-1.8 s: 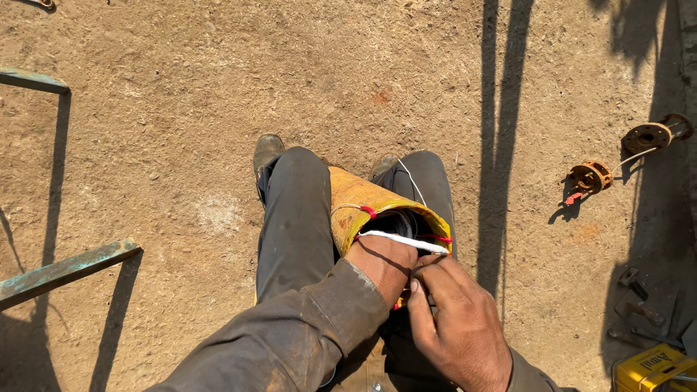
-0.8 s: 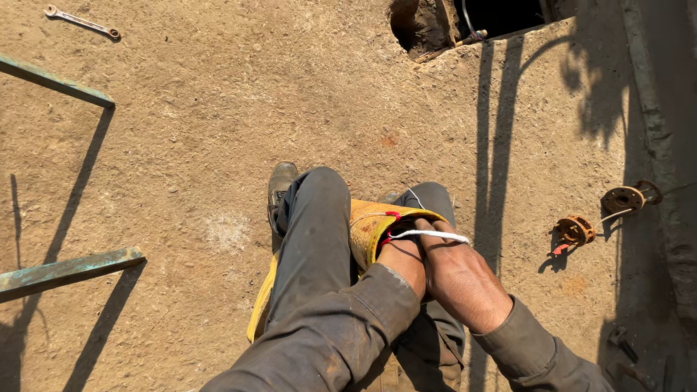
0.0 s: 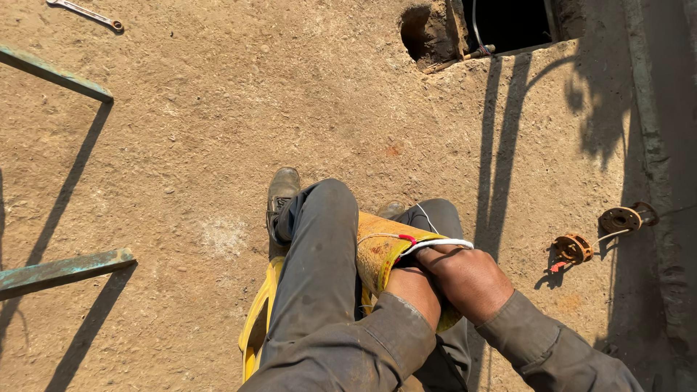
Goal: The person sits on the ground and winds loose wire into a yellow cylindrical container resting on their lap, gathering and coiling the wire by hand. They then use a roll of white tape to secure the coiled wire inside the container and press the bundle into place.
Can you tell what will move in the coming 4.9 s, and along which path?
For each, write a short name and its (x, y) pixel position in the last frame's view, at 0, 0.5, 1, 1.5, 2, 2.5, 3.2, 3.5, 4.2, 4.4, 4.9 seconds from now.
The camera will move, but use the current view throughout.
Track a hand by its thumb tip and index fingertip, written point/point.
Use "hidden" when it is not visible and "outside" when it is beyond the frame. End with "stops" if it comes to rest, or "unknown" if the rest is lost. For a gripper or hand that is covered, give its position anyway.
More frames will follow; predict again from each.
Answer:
yellow metal cylinder: (383, 242) (373, 235) (371, 233) (368, 233) (411, 273) (404, 267) (411, 272) (411, 272) (402, 265) (399, 259) (399, 261)
coiled white wire bundle: (436, 243) (400, 221) (402, 226) (403, 220) (408, 265) (397, 270) (406, 288) (407, 286) (389, 279) stops
left hand: (424, 295)/(423, 287) (388, 277)/(386, 273) (392, 282)/(389, 279) (392, 272)/(390, 269) (379, 231)/(381, 255) (377, 247)/(361, 263) (381, 264)/(384, 260) (389, 261)/(399, 249) (385, 261)/(390, 248) (388, 256)/(388, 245) (389, 250)/(384, 239)
right hand: (431, 273)/(414, 252) (403, 258)/(406, 250) (408, 261)/(405, 246) (405, 260)/(401, 247) (446, 271)/(445, 244) (411, 330)/(400, 312) (427, 270)/(412, 236) (421, 268)/(417, 234) (416, 294)/(419, 291) (397, 297)/(402, 292) (405, 285)/(411, 283)

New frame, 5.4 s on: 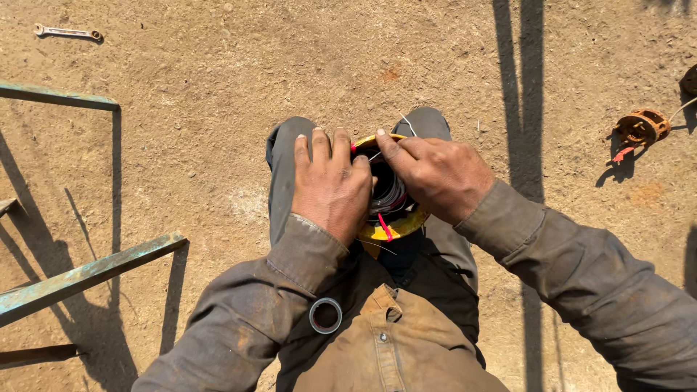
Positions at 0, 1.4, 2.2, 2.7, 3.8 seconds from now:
yellow metal cylinder: (387, 187) (385, 170) (374, 181) (384, 182) (373, 173)
left hand: (371, 183)/(354, 166) (357, 157)/(349, 150) (341, 176)/(331, 172) (350, 196)/(344, 196) (373, 237)/(364, 229)
right hand: (402, 169)/(382, 133) (386, 148)/(385, 148) (388, 159)/(398, 168) (384, 256)/(392, 207) (406, 239)/(401, 224)

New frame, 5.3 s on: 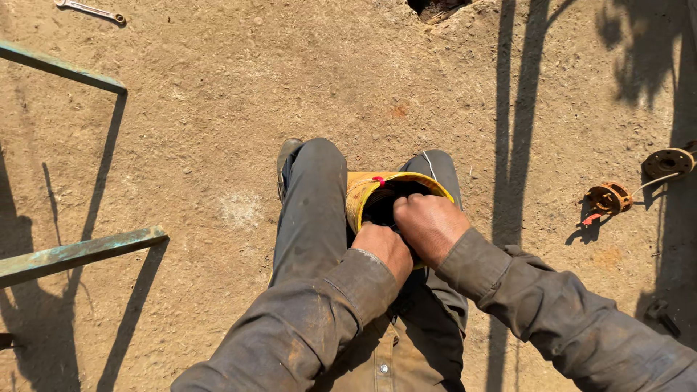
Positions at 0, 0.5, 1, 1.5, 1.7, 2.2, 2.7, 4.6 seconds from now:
yellow metal cylinder: (381, 196) (381, 199) (392, 215) stops
coiled white wire bundle: (381, 209) (377, 210) (399, 220) stops
roll of white tape: (331, 339) (331, 339) (327, 339) (312, 331) (313, 332) (315, 358) (312, 333) hidden
left hand: (395, 261)/(391, 264) (387, 260)/(384, 261) (330, 322)/(326, 298) (326, 338)/(322, 313) (331, 338)/(325, 319) (329, 359)/(329, 353) (329, 345)/(318, 321) (73, 294)/(10, 305)
right hand: (404, 213)/(406, 207) (395, 219)/(399, 215) (442, 278)/(442, 262) (423, 294)/(424, 282) (429, 302)/(432, 292) (447, 322)/(449, 310) (428, 297)/(432, 287) (390, 263)/(391, 249)

